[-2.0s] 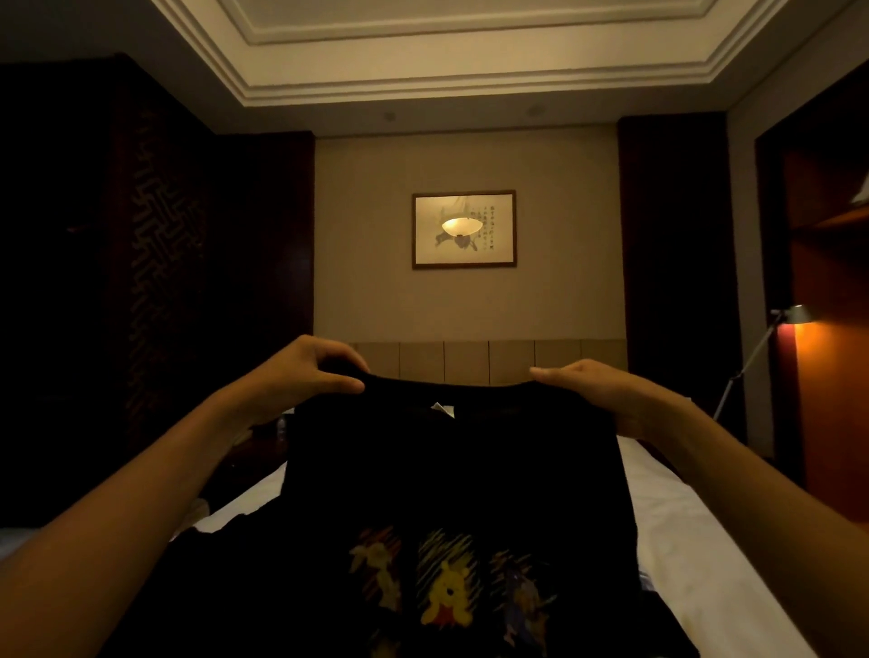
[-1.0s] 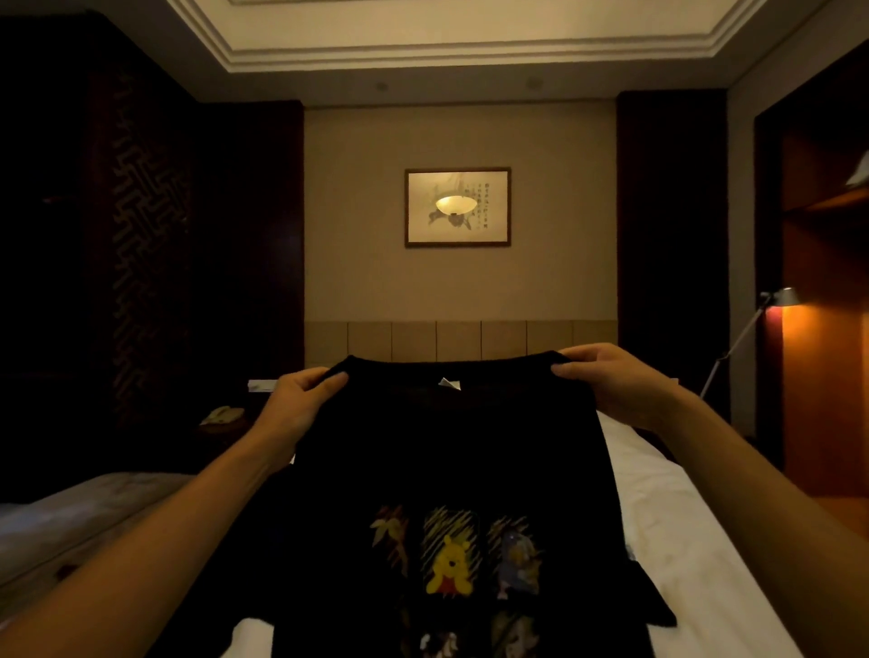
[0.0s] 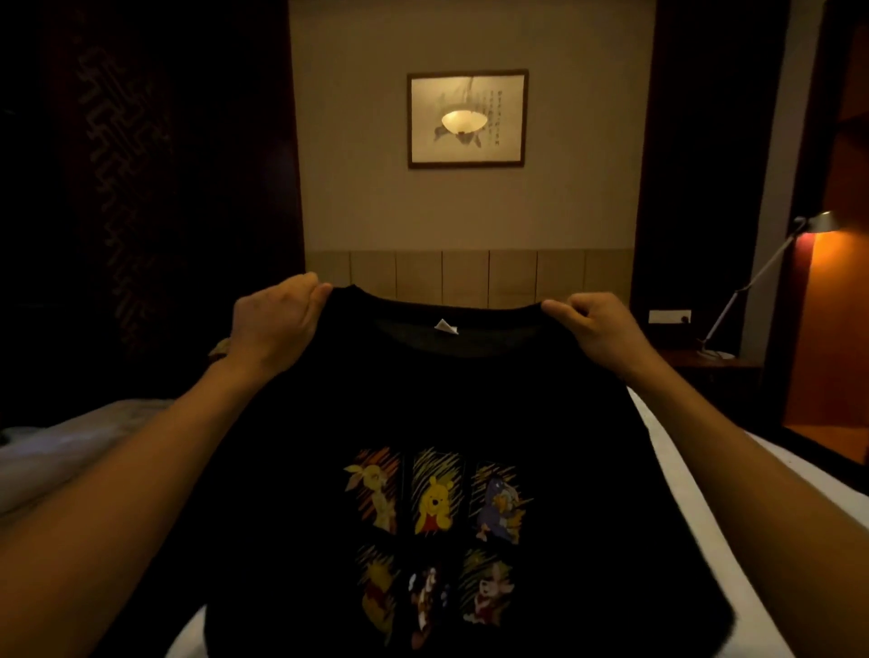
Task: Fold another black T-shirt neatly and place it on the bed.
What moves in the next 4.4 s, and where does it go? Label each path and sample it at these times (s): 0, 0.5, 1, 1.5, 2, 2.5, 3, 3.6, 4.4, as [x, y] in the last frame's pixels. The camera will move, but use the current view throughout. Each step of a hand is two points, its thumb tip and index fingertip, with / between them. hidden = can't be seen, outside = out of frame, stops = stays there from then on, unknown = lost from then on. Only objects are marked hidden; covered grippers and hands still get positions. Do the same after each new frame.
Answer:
black T-shirt with cartoon print: [437, 529] [412, 550] [410, 472] [405, 488] [409, 514] [406, 513] [406, 541] [406, 541] [400, 536]
left hand: [328, 280]/[309, 305] [333, 381]/[328, 402] [345, 346]/[337, 355] [352, 398]/[342, 405] [360, 419]/[349, 426] [388, 440]/[379, 432] [358, 496]/[353, 482] [344, 593]/[337, 573] [339, 624]/[339, 624]
right hand: [540, 301]/[574, 330] [499, 410]/[506, 424] [472, 349]/[486, 360] [445, 390]/[461, 400] [446, 415]/[460, 426] [425, 439]/[432, 435] [443, 489]/[448, 481] [450, 593]/[460, 574] [484, 603]/[488, 606]

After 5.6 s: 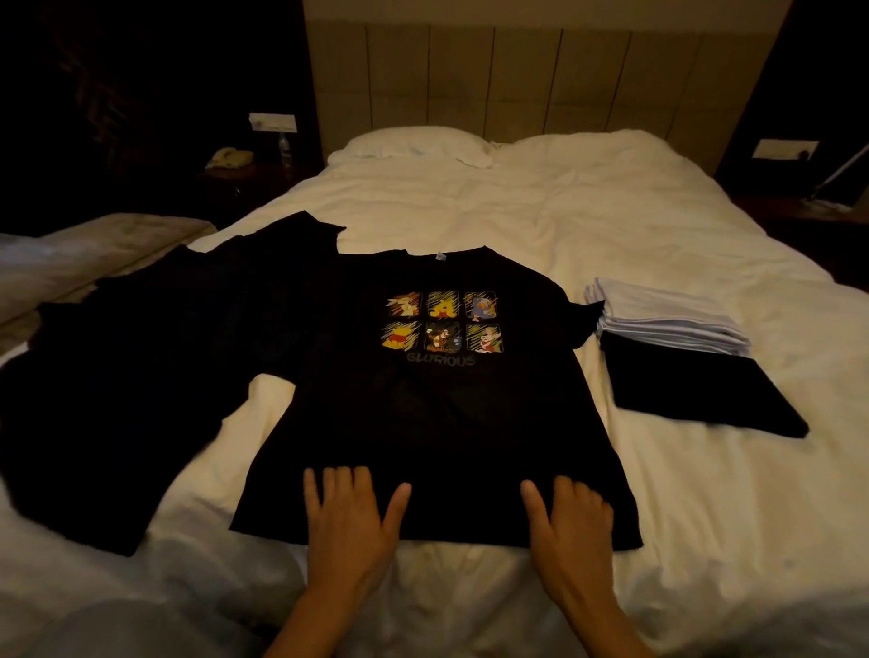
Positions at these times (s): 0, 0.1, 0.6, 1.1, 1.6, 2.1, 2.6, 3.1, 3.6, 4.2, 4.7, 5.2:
black T-shirt with cartoon print: [440, 393] [440, 393] [440, 393] [443, 400] [440, 403] [444, 419] [447, 420] [447, 420] [447, 420] [442, 397] [448, 374] [452, 367]
left hand: [400, 477]/[368, 492] [384, 465]/[367, 480] [342, 441]/[370, 439] [258, 441]/[289, 424] [219, 437]/[254, 409] [224, 490]/[256, 465] [300, 536]/[316, 549] [320, 548]/[333, 566] [455, 379]/[455, 374] [497, 337]/[484, 319] [511, 297]/[499, 284] [549, 307]/[541, 289]
right hand: [530, 483]/[544, 498] [545, 476]/[555, 493] [561, 453]/[556, 466] [584, 469]/[604, 441] [629, 452]/[620, 435] [640, 504]/[637, 497] [618, 550]/[607, 563] [579, 557]/[561, 581] [586, 392]/[587, 384] [557, 322]/[568, 330] [579, 259]/[578, 271] [630, 264]/[633, 276]

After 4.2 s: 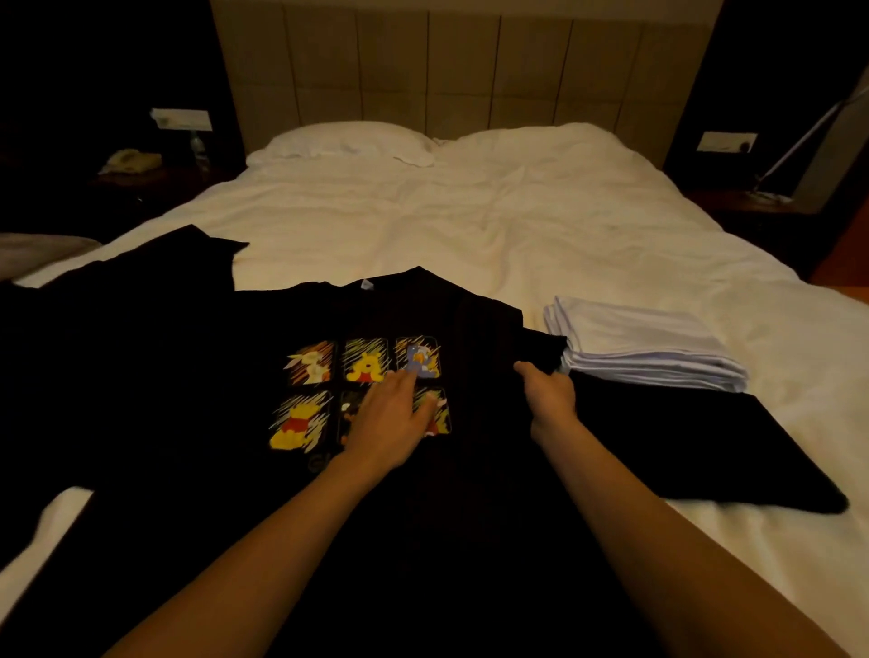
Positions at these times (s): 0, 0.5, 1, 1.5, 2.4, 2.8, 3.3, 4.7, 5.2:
black T-shirt with cartoon print: [367, 475] [371, 445] [380, 429] [389, 416] [367, 431] [368, 432] [367, 446] [334, 424] [339, 411]
left hand: [433, 393]/[416, 364] [450, 333]/[436, 314] [501, 339]/[491, 313] [499, 329]/[492, 318] [474, 313]/[471, 294] [473, 315]/[469, 304] [440, 347]/[432, 322] [99, 350]/[131, 381] [131, 328]/[174, 348]
right hand: [512, 364]/[526, 368] [534, 278]/[534, 292] [594, 278]/[598, 293] [553, 239]/[551, 256] [498, 343]/[510, 336] [512, 345]/[518, 335] [486, 341]/[495, 332] [167, 331]/[156, 329] [159, 305]/[146, 302]

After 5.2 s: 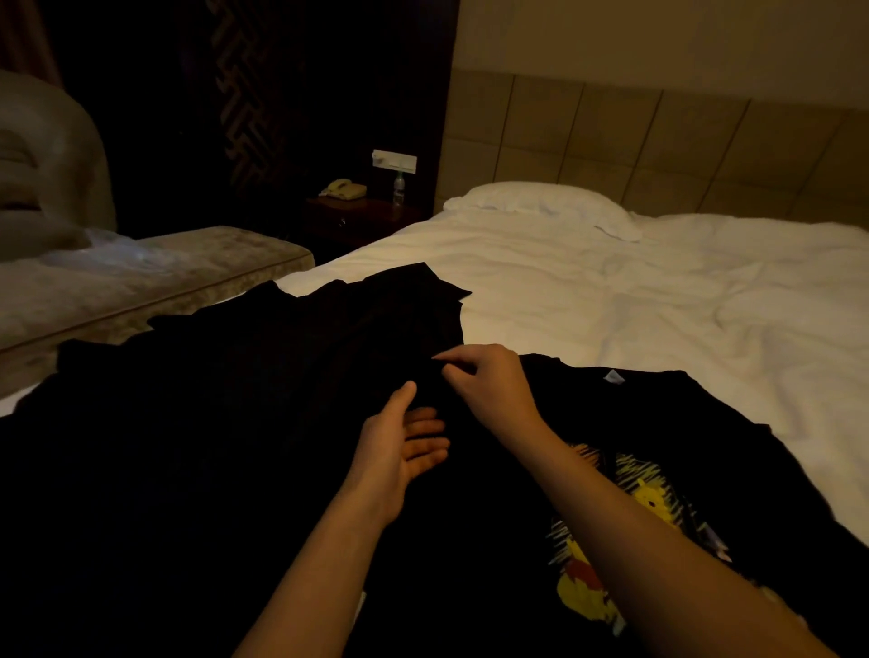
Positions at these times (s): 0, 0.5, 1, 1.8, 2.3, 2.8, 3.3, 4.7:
black T-shirt with cartoon print: [597, 549] [594, 544] [561, 527] [528, 499] [517, 487] [516, 484] [507, 474] [619, 548]
left hand: [415, 382]/[440, 412] [403, 332]/[408, 329] [345, 368]/[357, 351] [343, 368]/[354, 347] [349, 368]/[346, 355] [337, 370]/[348, 349] [315, 365]/[305, 356] [479, 441]/[476, 414]
right hand: [443, 362]/[428, 354] [435, 382]/[435, 365] [396, 330]/[396, 324] [370, 350]/[366, 356] [374, 258]/[369, 252] [336, 328]/[344, 336] [320, 321]/[321, 331] [502, 355]/[507, 370]

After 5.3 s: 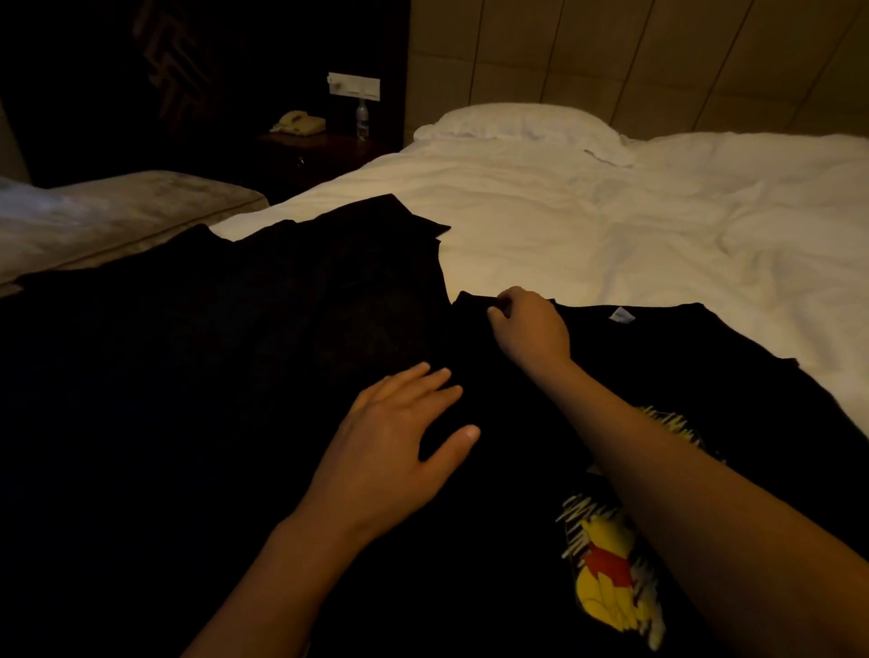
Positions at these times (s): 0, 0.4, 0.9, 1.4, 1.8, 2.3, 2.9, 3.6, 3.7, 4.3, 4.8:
black T-shirt with cartoon print: [625, 529] [655, 598] [655, 598] [655, 598] [655, 598] [625, 540] [631, 529] outside outside outside outside
left hand: [479, 433]/[471, 379] [502, 469]/[483, 409] [613, 466]/[582, 402] [642, 436]/[610, 380] [638, 412]/[604, 374] [547, 285]/[520, 294] [555, 259]/[524, 266] [628, 358]/[553, 366] [637, 448]/[554, 437] outside/[597, 521] [542, 364]/[511, 372]
right hand: [490, 305]/[498, 302] [529, 404]/[539, 374] [736, 446]/[753, 404] [769, 475]/[736, 454] [678, 410]/[669, 372] [702, 307]/[718, 292] [711, 292]/[737, 311] outside outside outside/[866, 609] [761, 417]/[757, 415]

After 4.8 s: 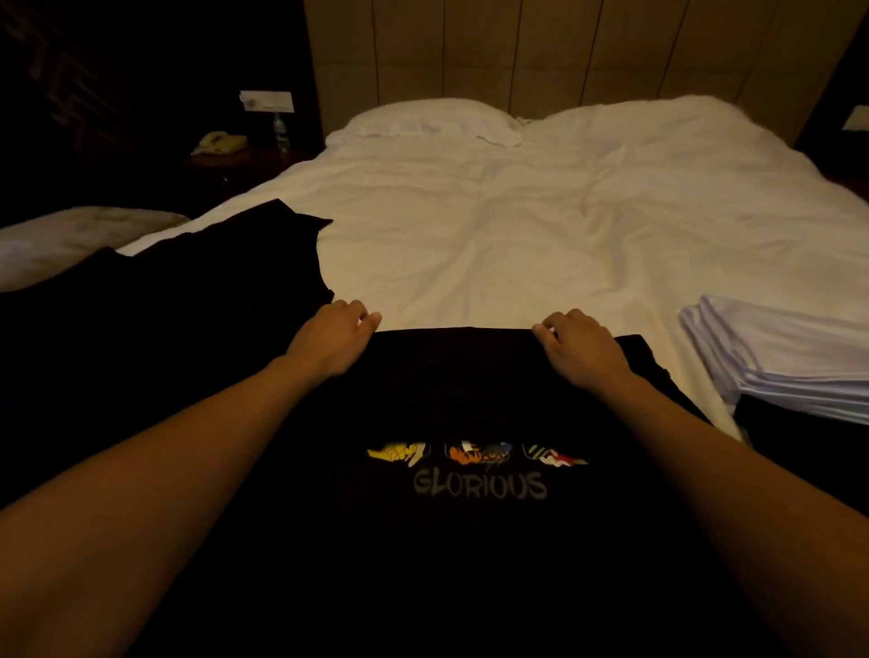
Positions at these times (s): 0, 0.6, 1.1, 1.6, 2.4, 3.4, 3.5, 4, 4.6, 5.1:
black T-shirt with cartoon print: [475, 509] [479, 504] [476, 493] [483, 602] outside outside outside [483, 630] [490, 630] [483, 634]
left hand: [374, 312]/[362, 324] [381, 318]/[355, 335] [403, 290]/[379, 298] [370, 349]/[350, 349] [276, 588]/[317, 586] [178, 477]/[226, 461] [182, 459]/[232, 461] [244, 444]/[257, 427] [224, 477]/[215, 429] [357, 495]/[344, 444]
right hand: [537, 325]/[547, 327] [550, 325]/[564, 329] [530, 305]/[562, 306] [605, 363]/[628, 365] [627, 629]/[613, 613] [735, 483]/[718, 466] [741, 468]/[713, 458] [689, 453]/[677, 447] [747, 515]/[746, 468] [619, 510]/[630, 465]

